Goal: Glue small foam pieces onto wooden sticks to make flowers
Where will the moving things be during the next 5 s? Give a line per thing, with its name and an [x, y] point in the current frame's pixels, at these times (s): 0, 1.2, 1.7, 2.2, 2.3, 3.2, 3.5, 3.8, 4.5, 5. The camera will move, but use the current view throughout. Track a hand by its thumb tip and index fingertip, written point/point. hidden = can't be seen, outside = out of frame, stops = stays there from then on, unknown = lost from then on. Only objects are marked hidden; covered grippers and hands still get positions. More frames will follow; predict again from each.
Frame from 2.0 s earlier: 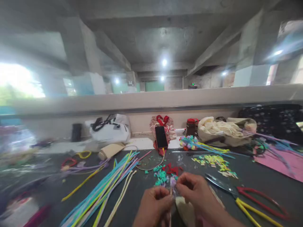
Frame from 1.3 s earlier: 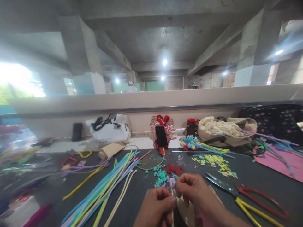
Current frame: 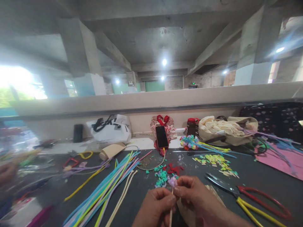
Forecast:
cream stick with purple flower head: [172, 193] [166, 189] [169, 191] [171, 190] [171, 191] [171, 192] [169, 190] [164, 187] [161, 185] [152, 187]
left hand: [176, 195]/[173, 206] [170, 190]/[168, 198] [173, 192]/[170, 199] [178, 192]/[172, 200] [177, 193]/[172, 201] [177, 195]/[171, 203] [173, 191]/[171, 200] [168, 184]/[169, 194] [165, 184]/[169, 188] [155, 178]/[157, 182]
right hand: [173, 191]/[175, 194] [172, 189]/[172, 198] [174, 189]/[175, 195] [171, 190]/[172, 191] [172, 191]/[173, 191] [171, 192]/[170, 193] [170, 188]/[170, 192] [178, 181]/[176, 183] [178, 199]/[175, 206] [182, 186]/[183, 195]

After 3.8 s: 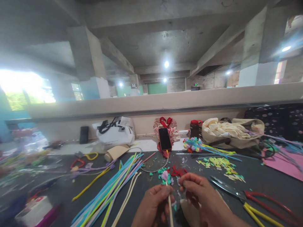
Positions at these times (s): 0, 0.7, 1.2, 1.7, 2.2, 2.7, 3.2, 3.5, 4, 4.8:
cream stick with purple flower head: [168, 189] [165, 187] [156, 189] [155, 192] [159, 192] [168, 193] stops
left hand: [172, 186]/[173, 196] [169, 187]/[173, 190] [159, 180]/[161, 184] [160, 180]/[163, 185] [166, 184]/[165, 191] [173, 188]/[176, 197] [172, 187]/[173, 198] [171, 186]/[171, 195] [174, 188]/[174, 196] [173, 188]/[173, 201]
right hand: [182, 184]/[180, 186] [182, 202]/[179, 208] [186, 189]/[188, 198] [178, 202]/[173, 203] [179, 194]/[174, 198] [176, 195]/[175, 194] [175, 194]/[171, 194] [175, 191]/[175, 192] [175, 191]/[177, 197] [175, 189]/[176, 193]

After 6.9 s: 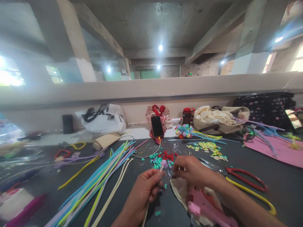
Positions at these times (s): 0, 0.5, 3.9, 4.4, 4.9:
cream stick with purple flower head: [159, 175] [167, 182] [165, 178] [162, 179] [165, 179]
pink hot glue gun: [206, 207] [201, 200] hidden hidden hidden
left hand: [164, 172]/[162, 178] [173, 178]/[173, 184] [170, 179]/[165, 187] [167, 176]/[164, 183] [169, 176]/[165, 184]
right hand: [178, 172]/[175, 175] [213, 221]/[207, 205] unknown

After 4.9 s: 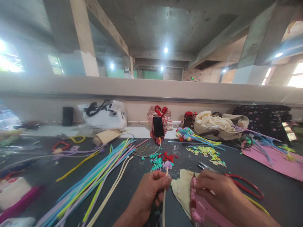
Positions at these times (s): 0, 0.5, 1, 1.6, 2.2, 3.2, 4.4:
small purple foam piece: hidden hidden [171, 173] [171, 175] [170, 176] [177, 177] [174, 178]
left hand: [171, 176]/[167, 184] [171, 176]/[166, 183] [170, 174]/[167, 183] [171, 175]/[169, 186] [171, 175]/[167, 182] [168, 185]/[170, 194] [167, 185]/[170, 193]

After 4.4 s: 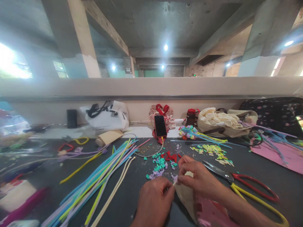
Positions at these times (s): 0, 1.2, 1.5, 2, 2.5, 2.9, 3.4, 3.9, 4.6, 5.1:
cream stick with purple flower head: [173, 184] [171, 180] [169, 176] [172, 182] [172, 181] [170, 175] [174, 179] [175, 180] [172, 182] [164, 176]
left hand: [170, 186]/[173, 195] [169, 183]/[172, 191] [171, 178]/[168, 188] [173, 183]/[168, 192] [173, 181]/[168, 190] [173, 178]/[172, 185] [174, 183]/[174, 190] [178, 184]/[175, 191] [177, 185]/[171, 193] [168, 176]/[162, 185]
right hand: [180, 178]/[184, 185] [180, 172]/[183, 181] [183, 163]/[183, 171] [182, 189]/[172, 171] [180, 186]/[172, 175] [181, 183]/[174, 158] [182, 171]/[172, 168] [179, 174]/[172, 173] [182, 164]/[172, 164] [178, 169]/[175, 174]

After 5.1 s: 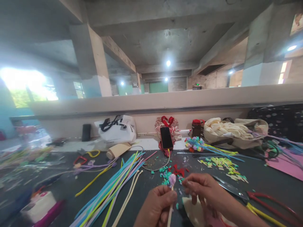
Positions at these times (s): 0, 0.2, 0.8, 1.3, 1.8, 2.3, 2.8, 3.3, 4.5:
cream stick with purple flower head: [172, 190] [173, 191] [163, 189] [147, 184] [148, 185] [152, 186] [152, 186] [152, 185] [155, 186]
left hand: [175, 190]/[170, 200] [177, 193]/[171, 202] [168, 180]/[167, 187] [152, 171]/[153, 176] [154, 172]/[155, 177] [157, 174]/[158, 179] [157, 173]/[159, 179] [159, 174]/[158, 181] [160, 175]/[160, 184]
right hand: [185, 183]/[183, 189] [185, 185]/[184, 193] [189, 179]/[188, 184] [186, 182]/[184, 187] [175, 187]/[173, 190] [177, 204]/[173, 208] [178, 193]/[174, 198] [173, 188]/[169, 190] [173, 192]/[167, 194]

